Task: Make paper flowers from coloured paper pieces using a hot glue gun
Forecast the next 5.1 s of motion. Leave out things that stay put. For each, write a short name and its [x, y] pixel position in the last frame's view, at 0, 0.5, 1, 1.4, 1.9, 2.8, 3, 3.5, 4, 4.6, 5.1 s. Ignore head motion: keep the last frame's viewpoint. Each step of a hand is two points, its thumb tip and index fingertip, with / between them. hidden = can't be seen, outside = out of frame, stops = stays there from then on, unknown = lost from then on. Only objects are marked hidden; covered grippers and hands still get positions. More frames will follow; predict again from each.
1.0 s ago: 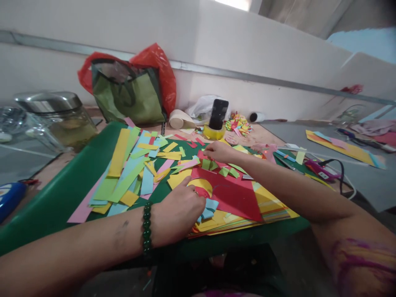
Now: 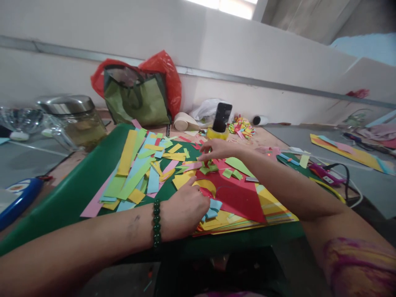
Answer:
small blue paper petal: [206, 149] [210, 145] [214, 140] [231, 117] [196, 156] [219, 192] [215, 195] stops
left hand: [197, 210]/[198, 213] [197, 211]/[197, 213] [196, 212]/[196, 213] [194, 213]/[196, 212] [215, 165]/[208, 165] [189, 197]/[196, 207] [190, 198]/[194, 207] [191, 199]/[200, 203] [194, 199]/[205, 201] [197, 201]/[207, 202] [196, 201]/[209, 202]
right hand: [198, 159]/[202, 157] [207, 159]/[202, 153] [214, 142]/[214, 143] [230, 118]/[232, 118] [202, 154]/[195, 154] [219, 189]/[216, 189] [216, 191]/[213, 191] [216, 192]/[212, 194] [215, 191]/[212, 191] [223, 196]/[215, 192] [221, 195]/[213, 189]

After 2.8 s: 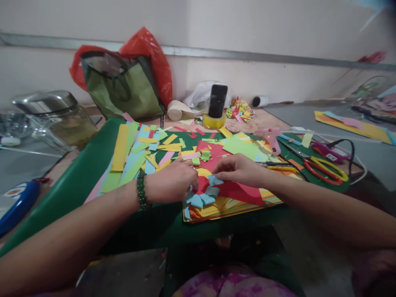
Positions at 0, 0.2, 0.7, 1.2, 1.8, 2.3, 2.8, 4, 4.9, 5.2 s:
left hand: [185, 186]/[193, 196] [186, 188]/[191, 196] [188, 188]/[197, 192] [190, 188]/[202, 190] [193, 190]/[204, 190] [193, 190]/[206, 190] [192, 190]/[201, 191] [194, 192]/[199, 195] [187, 182]/[200, 177] [186, 181]/[201, 174]
right hand: [215, 177]/[212, 177] [213, 178]/[210, 179] [213, 180]/[209, 182] [212, 179]/[209, 179] [220, 183]/[212, 180] [218, 183]/[210, 178] [218, 178]/[212, 179] [217, 188]/[212, 184] [216, 184]/[209, 188] [214, 189]/[210, 191]

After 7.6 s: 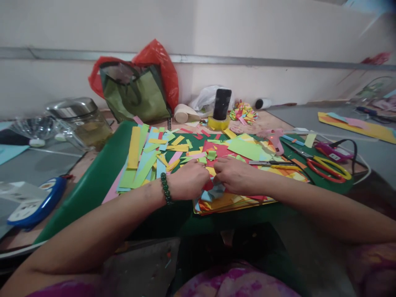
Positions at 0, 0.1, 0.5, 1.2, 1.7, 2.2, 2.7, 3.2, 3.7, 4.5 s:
blue paper flower with red centre: [209, 189] [210, 187] [207, 185] [203, 182] [203, 182] [207, 123] [207, 137] [193, 131] [210, 140] [203, 131]
left hand: [199, 184]/[200, 189] [199, 185]/[199, 191] [201, 180]/[205, 180] [201, 184]/[203, 176] [204, 175]/[201, 173] unknown
right hand: [222, 180]/[219, 184] [231, 176]/[220, 177] [286, 209]/[277, 204] [326, 230]/[314, 217] [319, 225]/[307, 214] [221, 128]/[216, 117] [214, 143]/[208, 126] [218, 138]/[218, 149] [263, 96]/[235, 111] [209, 138]/[209, 123]

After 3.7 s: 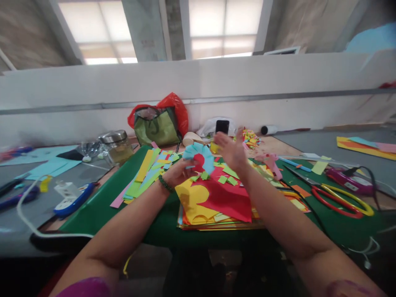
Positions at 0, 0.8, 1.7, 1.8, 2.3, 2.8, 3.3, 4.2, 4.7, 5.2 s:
blue paper flower with red centre: [199, 160] [195, 153] [194, 153] [191, 151] [170, 143] [185, 149] [200, 181] [201, 195] [202, 194] [204, 194]
left hand: [199, 163]/[196, 158] [196, 157]/[191, 155] [194, 153]/[189, 152] [191, 151]/[186, 150] [171, 143]/[167, 144] [188, 151]/[183, 150] [178, 146]/[182, 147] [212, 239]/[203, 203] [216, 242]/[205, 205] [217, 178]/[218, 169]
right hand: [238, 127]/[221, 137] [198, 159]/[202, 147] [190, 169]/[197, 173] [191, 168]/[197, 173] [254, 124]/[252, 130] [213, 149]/[216, 137] [206, 179]/[201, 166] [227, 142]/[228, 130] [227, 139]/[229, 134] [204, 161]/[205, 162]

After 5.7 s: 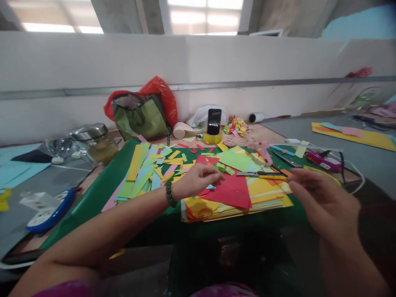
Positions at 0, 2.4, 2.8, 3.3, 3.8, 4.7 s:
left hand: [221, 176]/[223, 181] [113, 178]/[130, 156] [211, 181]/[212, 180] [220, 235]/[203, 200] [221, 236]/[205, 212] [222, 234]/[208, 212]
right hand: [286, 180]/[289, 171] [240, 212]/[242, 205] [244, 209]/[242, 206] [244, 207]/[242, 206] [251, 203]/[242, 197] [184, 159]/[183, 160]

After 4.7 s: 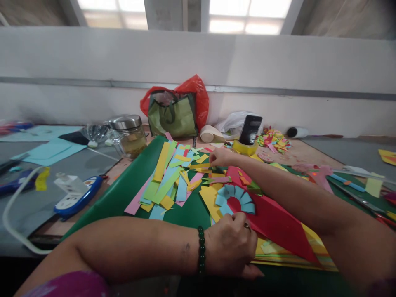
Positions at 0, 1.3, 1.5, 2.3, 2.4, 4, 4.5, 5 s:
pink and green notched paper strip: [218, 180] [218, 180] [218, 180] [218, 180] [217, 181] [269, 233] stops
left hand: [266, 284]/[242, 240] [267, 285]/[242, 240] [265, 284]/[241, 238] [263, 287]/[241, 240] [263, 287]/[241, 239] [246, 267]/[236, 225] [252, 276]/[234, 228] [251, 279]/[231, 235]
right hand: [212, 165]/[211, 166] [215, 158]/[206, 160] [218, 154]/[211, 155] [215, 174]/[217, 171] [219, 178]/[222, 174] [357, 208]/[347, 209] unknown

